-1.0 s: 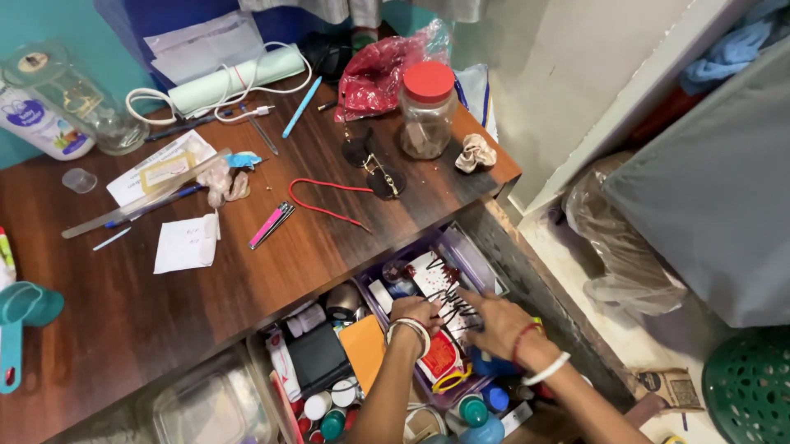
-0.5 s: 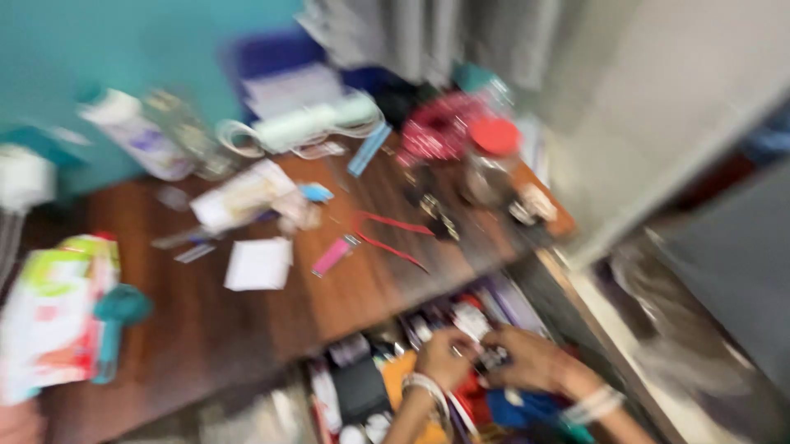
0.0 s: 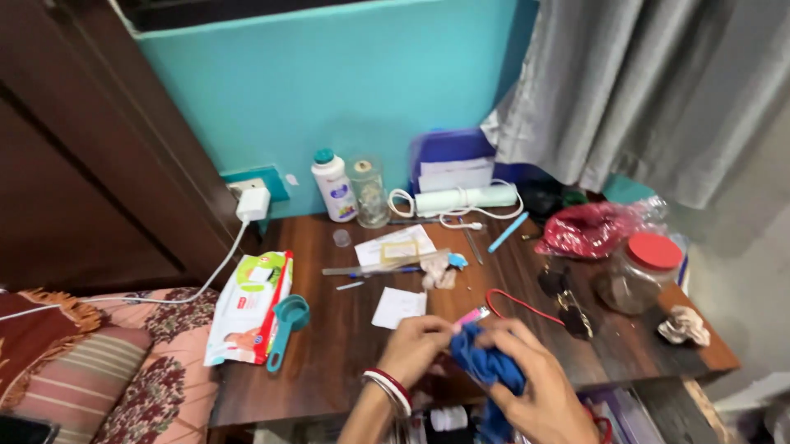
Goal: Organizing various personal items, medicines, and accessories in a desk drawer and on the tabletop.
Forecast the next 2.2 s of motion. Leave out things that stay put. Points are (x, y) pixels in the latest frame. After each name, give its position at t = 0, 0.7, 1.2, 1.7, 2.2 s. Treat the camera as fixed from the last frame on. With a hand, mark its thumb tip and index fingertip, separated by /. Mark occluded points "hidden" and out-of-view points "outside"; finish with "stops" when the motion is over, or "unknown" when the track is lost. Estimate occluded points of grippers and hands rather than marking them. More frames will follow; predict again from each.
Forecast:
blue cloth: (489, 368) (463, 394) outside outside outside
small white folded paper: (399, 307) (401, 309) outside outside outside
left hand: (453, 333)/(458, 333) (399, 322)/(383, 304) outside outside outside
right hand: (486, 390)/(482, 345) (447, 391)/(451, 370) outside outside outside

